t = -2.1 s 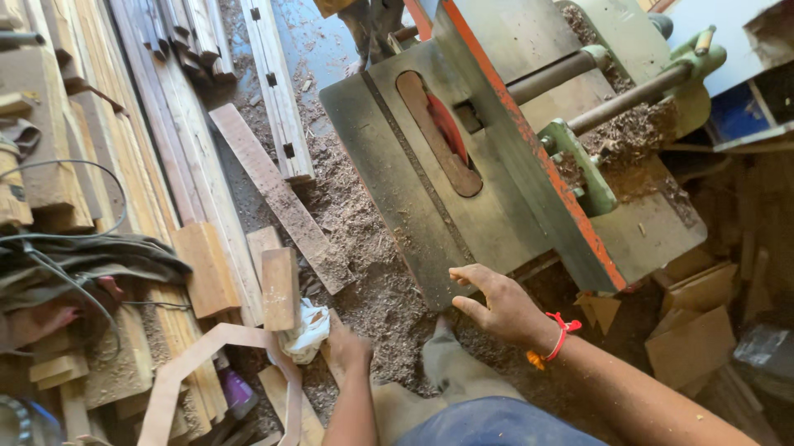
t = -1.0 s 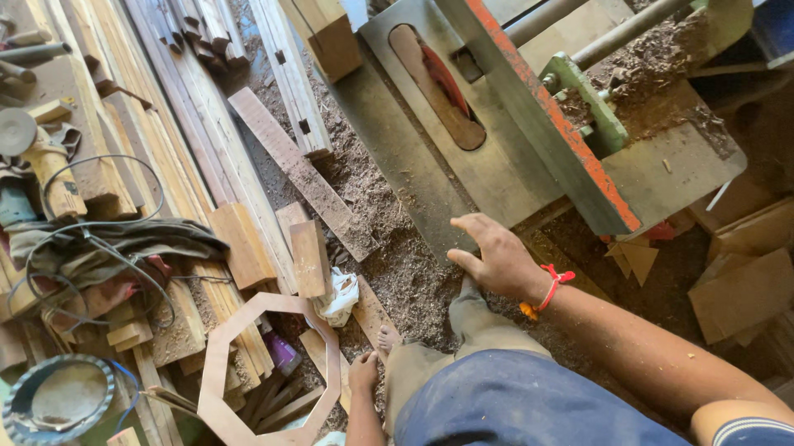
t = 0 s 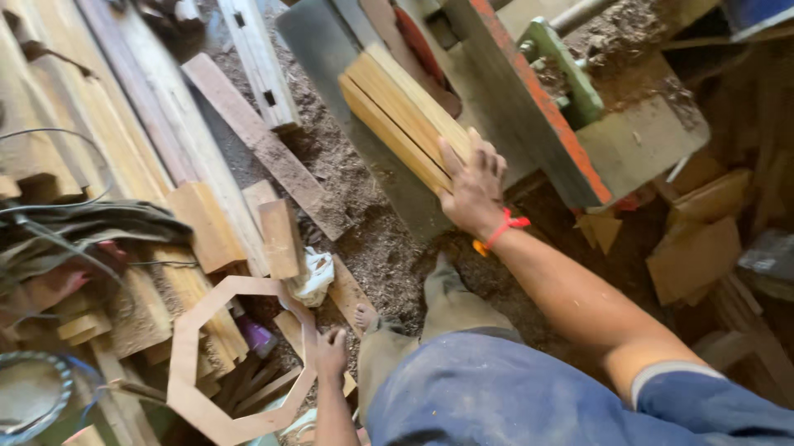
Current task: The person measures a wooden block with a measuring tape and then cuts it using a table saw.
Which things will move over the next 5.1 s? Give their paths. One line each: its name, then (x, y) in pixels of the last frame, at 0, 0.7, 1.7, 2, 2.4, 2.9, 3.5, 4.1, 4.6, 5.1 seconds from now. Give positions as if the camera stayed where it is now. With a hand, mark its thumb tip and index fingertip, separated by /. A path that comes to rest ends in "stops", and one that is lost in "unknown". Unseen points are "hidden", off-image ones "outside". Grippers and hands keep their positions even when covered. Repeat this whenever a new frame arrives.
pale yellow wooden block: (403, 118) (504, 111) (470, 91) (465, 84) (463, 86) (475, 100) (472, 91) (460, 80) (455, 80) (462, 75)
left hand: (344, 328)/(345, 326) (384, 262)/(379, 259) (411, 197)/(384, 186) (413, 204)/(373, 187) (414, 204)/(374, 188) (418, 193)/(373, 188) (415, 197)/(376, 189) stops
right hand: (441, 191)/(445, 140) (512, 174)/(550, 136) (493, 148)/(529, 84) (488, 142)/(524, 78) (484, 132)/(517, 68) (483, 127)/(514, 62) (476, 110)/(503, 45) (466, 91)/(489, 25) (454, 70)/(480, 27) (469, 50)/(476, 48)

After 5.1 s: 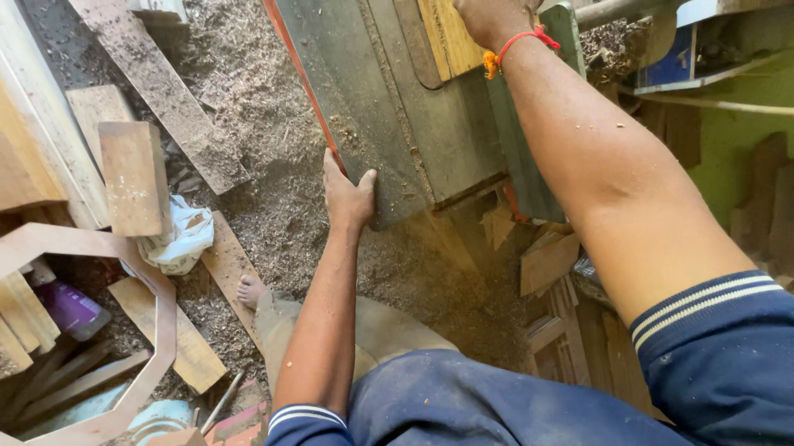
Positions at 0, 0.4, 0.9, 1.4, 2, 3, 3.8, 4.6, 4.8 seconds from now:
pale yellow wooden block: (452, 35) (445, 14) outside outside outside hidden outside stops
left hand: (371, 172)/(322, 148) (370, 172)/(322, 147) (371, 170)/(323, 144) (369, 169)/(320, 143) (353, 129)/(321, 137) (352, 122)/(323, 126) (343, 133)/(325, 140) (303, 282)/(291, 290) (295, 266)/(285, 269)
right hand: (469, 7)/(473, 8) outside unknown

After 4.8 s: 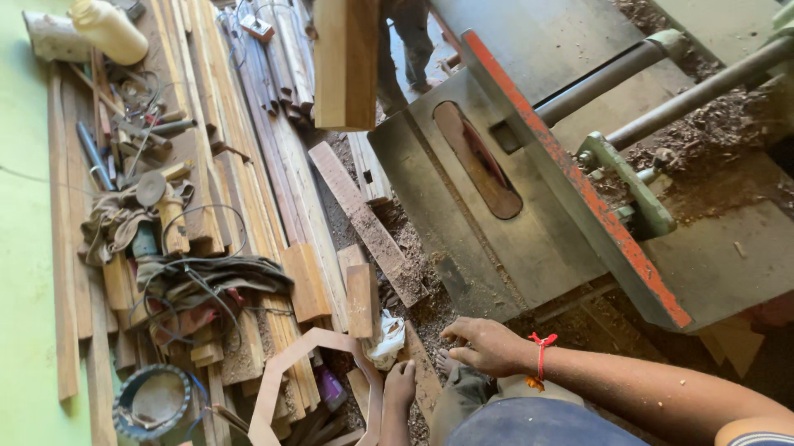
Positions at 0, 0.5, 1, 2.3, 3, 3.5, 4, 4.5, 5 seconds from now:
pale yellow wooden block: (345, 62) (345, 62) (345, 62) (378, 282) (402, 343) (415, 360) (423, 351) (433, 322) (434, 291)
left hand: (414, 356)/(412, 359) (407, 384)/(405, 388) (408, 335)/(412, 337) (416, 340)/(411, 320) (411, 376)/(423, 368) (421, 375)/(428, 380) (423, 368)/(401, 393) (426, 335)/(402, 359) (434, 310)/(409, 321)
right hand: (452, 355)/(448, 338) (448, 359)/(444, 340) (421, 321)/(420, 296) (438, 353)/(454, 347) (437, 347)/(447, 353) (436, 357)/(434, 340) (427, 342)/(438, 333) (426, 338)/(434, 329) (426, 335)/(429, 328)

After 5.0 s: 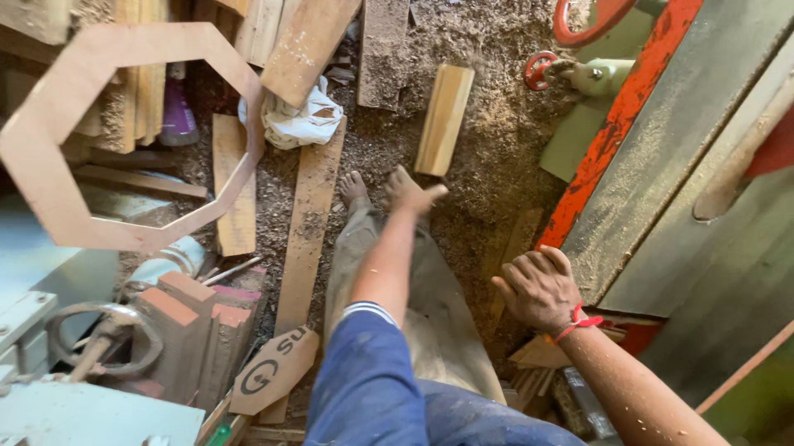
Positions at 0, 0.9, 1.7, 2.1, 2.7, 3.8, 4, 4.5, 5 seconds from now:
thick brown wooden block: (308, 47) (305, 61) (369, 200) (480, 331) (704, 406) (760, 310) (762, 299) (781, 284) outside
left hand: (448, 187)/(392, 161) (317, 84)/(271, 44) (345, 260)/(372, 236) (448, 434)/(457, 355) outside/(660, 391) (713, 356)/(697, 304) (720, 349)/(704, 298) (745, 348)/(723, 303) (747, 335)/(728, 294)
right hand: (496, 275)/(505, 270) (506, 275)/(515, 263) (500, 286)/(509, 270) (549, 389)/(521, 331) outside/(710, 438) (703, 376)/(775, 368) (713, 361)/(778, 351) (734, 363)/(793, 345) (754, 381)/outside

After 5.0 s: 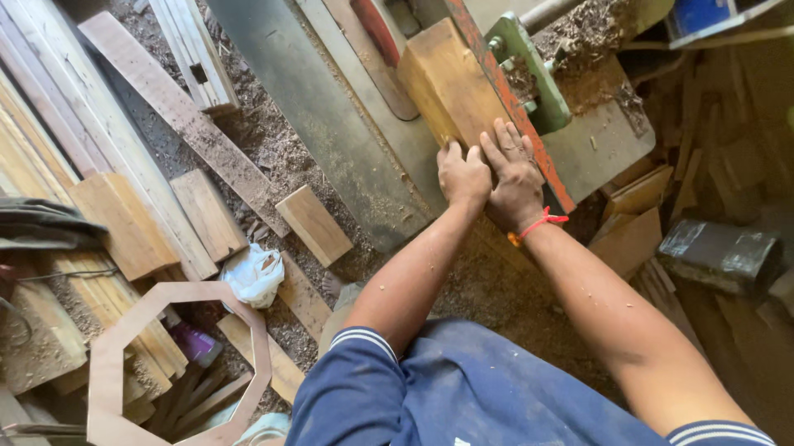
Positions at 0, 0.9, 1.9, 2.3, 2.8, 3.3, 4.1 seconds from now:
thick brown wooden block: (457, 97) (432, 75) (417, 58) (410, 50) (404, 45) (398, 39) (406, 46)
left hand: (475, 151)/(452, 141) (511, 108)/(486, 73) (506, 80)/(468, 46) (500, 69)/(463, 35) (491, 53)/(454, 20) (483, 38)/(446, 6) (278, 114)/(288, 128)

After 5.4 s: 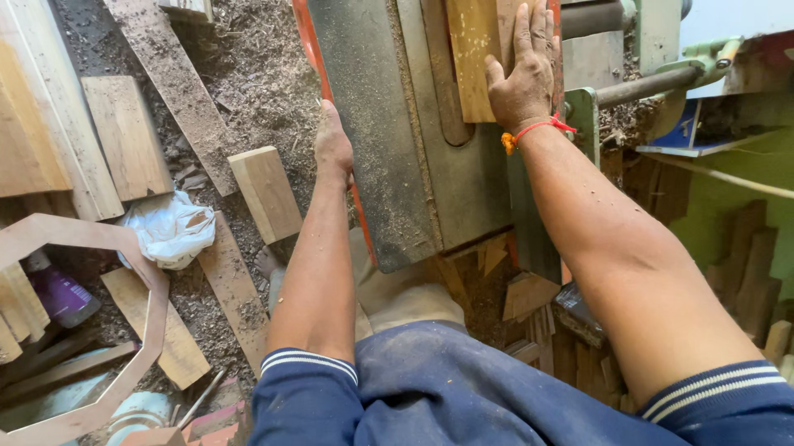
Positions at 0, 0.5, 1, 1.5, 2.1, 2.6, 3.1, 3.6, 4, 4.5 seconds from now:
thick brown wooden block: (490, 52) (484, 40) (476, 7) outside outside outside outside outside outside (535, 228)
left hand: (322, 104)/(331, 111) (324, 104)/(336, 109) (323, 105)/(333, 109) (325, 107)/(340, 119) (325, 105)/(344, 123) (329, 106)/(339, 118) (326, 103)/(341, 123) (328, 101)/(337, 118) (325, 97)/(334, 117) (527, 283)/(484, 204)
right hand: (489, 62)/(528, 4) (486, 35)/outside outside outside outside outside outside outside outside (522, 294)/(513, 241)

